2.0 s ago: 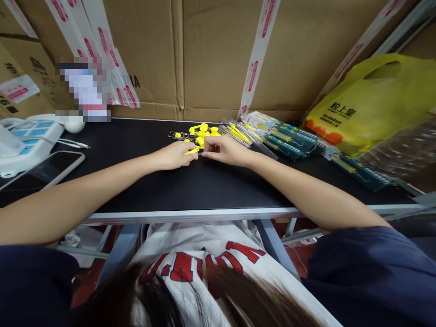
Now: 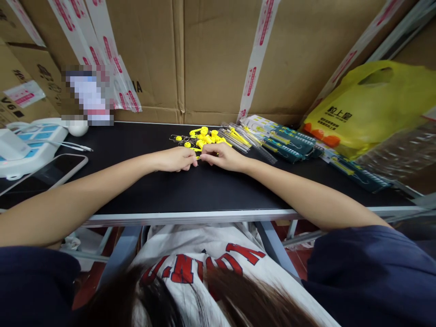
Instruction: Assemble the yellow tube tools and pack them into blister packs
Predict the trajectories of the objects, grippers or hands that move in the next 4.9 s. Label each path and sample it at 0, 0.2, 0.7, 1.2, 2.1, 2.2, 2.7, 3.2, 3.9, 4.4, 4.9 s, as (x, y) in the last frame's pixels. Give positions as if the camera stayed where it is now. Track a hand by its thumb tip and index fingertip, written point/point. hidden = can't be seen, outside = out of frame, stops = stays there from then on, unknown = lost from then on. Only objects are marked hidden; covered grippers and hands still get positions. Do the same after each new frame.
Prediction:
yellow rod tool with metal tip: (198, 157) (198, 156) (198, 154) (198, 155) (201, 148) (200, 148) (194, 146) (194, 148) (178, 117) (181, 122) (190, 133)
left hand: (194, 163)/(194, 168) (198, 163)/(197, 166) (198, 160)/(197, 164) (199, 157)/(201, 163) (203, 147)/(208, 140) (203, 147)/(207, 139) (203, 152)/(206, 136) (203, 154)/(206, 121) (181, 109)/(185, 114) (186, 108)/(185, 110) (200, 121)/(188, 127)
right hand: (199, 158)/(208, 162) (200, 155)/(208, 161) (199, 151)/(211, 158) (199, 150)/(208, 158) (211, 134)/(205, 149) (212, 134)/(203, 146) (204, 139)/(206, 154) (197, 145)/(204, 156) (195, 148)/(197, 155) (189, 161)/(194, 159) (185, 159)/(193, 161)

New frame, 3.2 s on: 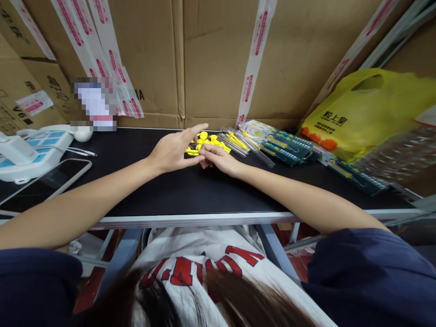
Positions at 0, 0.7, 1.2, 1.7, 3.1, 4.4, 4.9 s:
yellow rod tool with metal tip: (193, 153) (178, 124) (181, 128) (189, 138) (182, 128) (191, 143) (190, 149)
thin yellow plastic stick: hidden hidden hidden hidden (221, 146) (211, 146) (209, 151)
left hand: (203, 158)/(205, 127) (181, 116)/(185, 121) (186, 115)/(185, 117) (199, 127)/(188, 133) (183, 134)/(185, 133) (194, 144)/(195, 148) (197, 150)/(197, 149)
right hand: (196, 150)/(204, 160) (195, 152)/(196, 159) (189, 165)/(194, 163) (185, 164)/(193, 165) (217, 138)/(215, 140) (205, 146)/(214, 143) (204, 140)/(210, 146)

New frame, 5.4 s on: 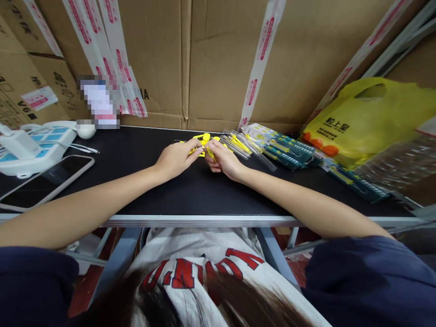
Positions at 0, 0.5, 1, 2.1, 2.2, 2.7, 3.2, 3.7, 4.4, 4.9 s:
left hand: (202, 151)/(200, 150) (202, 154)/(198, 152) (201, 152)/(198, 151) (201, 152)/(199, 153) (201, 153)/(198, 152) (201, 152)/(198, 153) (202, 155)/(198, 160) (202, 150)/(199, 156) stops

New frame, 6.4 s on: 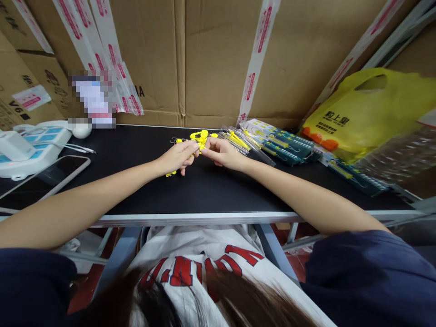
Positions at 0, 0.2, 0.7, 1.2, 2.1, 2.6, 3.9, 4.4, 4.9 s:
yellow rod tool with metal tip: (176, 170) (175, 172) (180, 169) (179, 165) (178, 166) (177, 169) (177, 169) (179, 170) (187, 163)
thin yellow plastic stick: (200, 149) (201, 150) (208, 147) (205, 138) (197, 148) (200, 146) (200, 144) (204, 141) (208, 143)
clear plastic tube: (264, 156) (264, 156) hidden hidden (269, 148) (229, 117) (239, 110) (227, 119) (220, 127)
left hand: (200, 145)/(198, 156) (201, 149)/(197, 160) (204, 156)/(206, 161) (201, 143)/(195, 147) (200, 145)/(194, 148) (199, 147)/(195, 149) (202, 146)/(194, 150) (205, 146)/(197, 150) (198, 155)/(202, 143)
right hand: (199, 151)/(209, 154) (200, 155)/(212, 155) (212, 145)/(207, 145) (211, 129)/(209, 140) (255, 152)/(257, 146) (223, 122)/(224, 120) (237, 111)/(237, 112) (219, 119)/(223, 122) (215, 132)/(211, 124)

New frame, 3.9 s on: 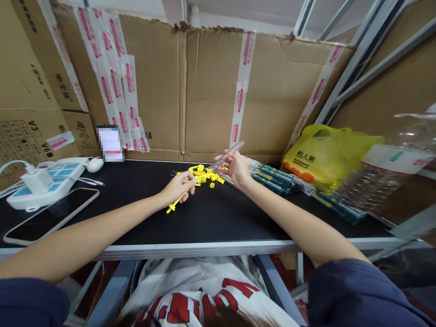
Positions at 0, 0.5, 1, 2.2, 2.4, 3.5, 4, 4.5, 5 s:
yellow rod tool with metal tip: (178, 200) (180, 200) (187, 195) (196, 189) (202, 179) (210, 172) stops
thin yellow plastic stick: (199, 178) (202, 176) (205, 177) (216, 165) (227, 154) (232, 149) (233, 148) (231, 149) (236, 152)
clear plastic tube: (227, 155) (219, 163) (214, 168) (220, 161) (231, 149) (236, 145) (235, 145) (224, 156) (223, 160)
left hand: (200, 180)/(193, 183) (202, 180)/(196, 183) (196, 188)/(200, 177) (202, 182)/(200, 177) (201, 179)/(199, 182) (206, 189)/(197, 185) (204, 187)/(203, 191) (200, 186)/(196, 195) (197, 186)/(197, 186)
right hand: (227, 153)/(227, 153) (213, 159)/(217, 161) (210, 169)/(207, 163) (207, 174)/(207, 171) (216, 161)/(216, 161) (221, 155)/(222, 155) (220, 156)/(221, 155) (207, 171)/(209, 168) (203, 174)/(207, 173)

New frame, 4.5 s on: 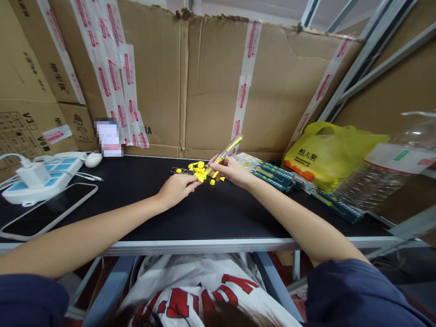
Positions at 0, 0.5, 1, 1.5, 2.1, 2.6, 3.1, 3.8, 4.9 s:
yellow rod tool with metal tip: (210, 169) (210, 169) (210, 170) (210, 170) (208, 172) (206, 172) (181, 163) (182, 167) (181, 167)
thin yellow plastic stick: (232, 145) (237, 148) (240, 150) (240, 151) (236, 156) (233, 160) (210, 154) (208, 166) (206, 165)
clear plastic tube: (225, 153) (224, 156) (225, 159) (224, 161) (220, 164) (217, 167) (191, 159) (195, 166) (194, 165)
left hand: (200, 183)/(196, 192) (197, 182)/(197, 183) (196, 181)/(196, 184) (195, 182)/(195, 183) (196, 183)/(198, 188) (199, 172)/(198, 182) (181, 156)/(175, 167) (174, 164)/(175, 166) (173, 164)/(173, 165)
right hand: (208, 167)/(210, 165) (204, 171)/(207, 169) (205, 174)/(207, 170) (204, 176)/(205, 171) (201, 176)/(204, 174) (196, 183)/(198, 178) (219, 169)/(216, 167) (218, 176)/(216, 170) (204, 179)/(202, 179)

